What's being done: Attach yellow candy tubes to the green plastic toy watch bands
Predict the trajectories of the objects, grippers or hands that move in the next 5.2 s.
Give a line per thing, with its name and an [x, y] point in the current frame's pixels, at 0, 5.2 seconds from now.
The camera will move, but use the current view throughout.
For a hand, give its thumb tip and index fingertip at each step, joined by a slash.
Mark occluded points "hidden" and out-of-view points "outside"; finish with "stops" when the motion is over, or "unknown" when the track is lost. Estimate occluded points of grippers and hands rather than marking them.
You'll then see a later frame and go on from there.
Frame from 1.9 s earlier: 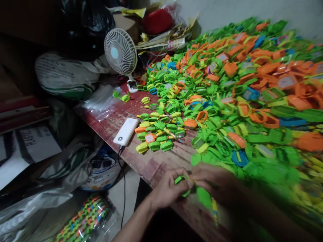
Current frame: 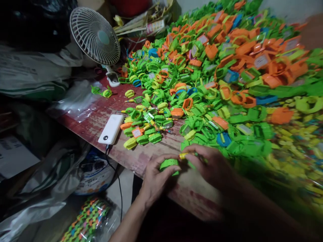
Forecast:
left hand: [179, 166]/[177, 159] [171, 158]/[171, 153]

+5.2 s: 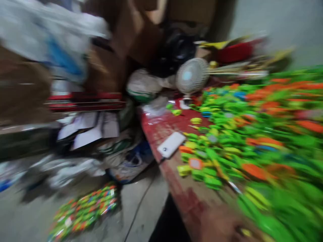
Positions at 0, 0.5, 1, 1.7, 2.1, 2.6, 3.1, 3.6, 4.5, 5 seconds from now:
orange toy watch band: [254, 172] [254, 172] [259, 173] [264, 190] [283, 191] [267, 179] [276, 212] [280, 222] [280, 231] outside
yellow toy watch band: hidden [259, 199] [259, 199] [270, 198] [278, 198] [260, 186] [257, 207] [256, 215] [256, 223] [242, 215]
bunch of yellow candy tubes: hidden hidden outside [293, 206] [310, 215] [304, 211] outside outside outside outside
yellow candy tube: hidden hidden hidden hidden hidden hidden [300, 208] [302, 216] [299, 226] [289, 240]
left hand: [248, 234]/[245, 225] [232, 155]/[231, 158] [267, 177]/[259, 176] [278, 203]/[281, 189] [281, 200]/[285, 170] [280, 174]/[267, 171] [292, 211]/[293, 211] [299, 223]/[299, 224] [284, 225]/outside outside

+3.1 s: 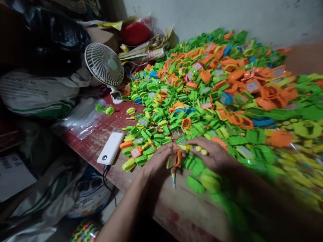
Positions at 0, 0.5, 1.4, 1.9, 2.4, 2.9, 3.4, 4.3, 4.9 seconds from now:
orange toy watch band: [178, 158] [183, 161] [186, 165] [187, 174] [170, 156] [142, 142] stops
yellow toy watch band: [171, 161] [175, 165] [178, 170] [169, 172] [160, 175] [163, 170] [177, 168] [163, 172] [171, 179]
bunch of yellow candy tubes: [200, 150] [204, 151] [206, 154] [205, 170] [194, 145] [182, 150] [194, 164] [186, 162] [190, 168]
yellow candy tube: [185, 147] [188, 150] [190, 157] [189, 168] [181, 150] hidden hidden hidden hidden
yellow candy tube: hidden hidden hidden hidden hidden hidden hidden [175, 163] [179, 170]
left hand: [179, 153]/[182, 151] [186, 157]/[189, 155] [184, 162]/[191, 167] [198, 173]/[195, 178] [168, 158]/[171, 154] [160, 159]/[164, 155] [188, 174]/[183, 159] [171, 168]/[171, 164] [179, 179]/[180, 174]
right hand: [191, 149]/[183, 144] [192, 152]/[186, 148] [192, 155]/[187, 156] [194, 168]/[189, 173] [183, 146]/[178, 148] [171, 148]/[169, 146] [180, 165]/[180, 166] [178, 164]/[175, 163] [180, 170]/[178, 171]

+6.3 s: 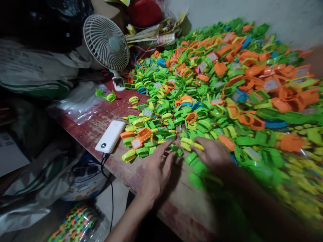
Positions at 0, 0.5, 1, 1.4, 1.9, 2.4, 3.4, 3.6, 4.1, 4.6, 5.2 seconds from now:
yellow toy watch band: [187, 144] [170, 155] [176, 168] [179, 173] [182, 181] [158, 154] [123, 117] stops
green toy watch band: hidden hidden hidden hidden hidden [181, 141] [163, 156] [161, 158] [175, 160] [175, 166] [172, 172]
yellow candy tube: [199, 146] [188, 160] [185, 158] [185, 166] [190, 176] hidden hidden hidden hidden hidden hidden
yellow candy tube: hidden hidden hidden hidden hidden hidden hidden hidden hidden [277, 146] [185, 168]
left hand: [173, 153]/[174, 142] [173, 150]/[174, 152] [173, 162]/[183, 171] [177, 166]/[179, 173] [196, 181]/[188, 186] [147, 115]/[131, 101] [171, 150]/[172, 145] [174, 153]/[169, 149] [196, 161]/[188, 156] [192, 169]/[189, 165] [185, 175]/[182, 167]
right hand: [193, 146]/[193, 145] [188, 159]/[181, 162] [187, 159]/[180, 158] [186, 165]/[181, 164] [195, 177]/[185, 179] [187, 137]/[182, 136] [198, 142]/[191, 143] [212, 130]/[207, 133] outside [262, 161]/[245, 155] [191, 165]/[183, 168]

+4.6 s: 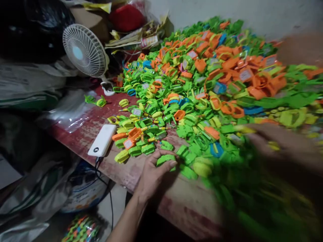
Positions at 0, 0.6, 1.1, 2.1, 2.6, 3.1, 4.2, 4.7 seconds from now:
green toy watch band: [166, 161] [163, 167] [167, 169] [167, 170] [156, 140] hidden hidden hidden
green toy watch band: [167, 145] [167, 145] [167, 145] [167, 145] [167, 145] [167, 145] [169, 147] [169, 156]
yellow candy tube: [246, 130] [171, 160] [176, 162] [175, 167] [167, 136] hidden hidden hidden
yellow candy tube: [154, 162] [154, 162] [154, 162] [154, 162] [154, 162] hidden [182, 140] [182, 148]
left hand: [177, 161]/[175, 158] [171, 166]/[170, 160] [175, 166]/[175, 164] [176, 171]/[175, 168] [162, 138]/[162, 138] [143, 142]/[144, 136] [178, 147]/[179, 144] [181, 157]/[179, 150]
right hand: [236, 144]/[222, 141] [175, 156]/[170, 160] [179, 158]/[177, 165] [179, 164]/[176, 171] [179, 141]/[176, 131] [159, 170]/[158, 167] [187, 144]/[183, 141] [186, 149]/[180, 149]

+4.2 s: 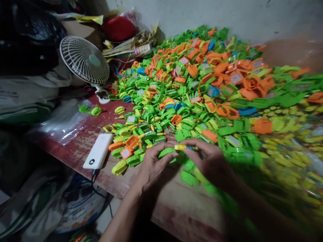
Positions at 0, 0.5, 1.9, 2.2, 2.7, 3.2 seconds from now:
green toy watch band: [168, 154] [169, 163] [171, 170] [171, 171] [159, 163] hidden
yellow candy tube: [181, 147] [181, 156] [183, 161] [184, 166] [176, 160] hidden
left hand: [177, 154]/[178, 150] [181, 164]/[179, 157] [181, 169]/[181, 165] [181, 172]/[180, 169] [167, 161]/[167, 156] [178, 125]/[175, 125]
right hand: [186, 150]/[181, 147] [185, 155]/[179, 156] [186, 159]/[182, 162] [185, 165]/[183, 169] [183, 164]/[178, 152] [240, 146]/[240, 160]

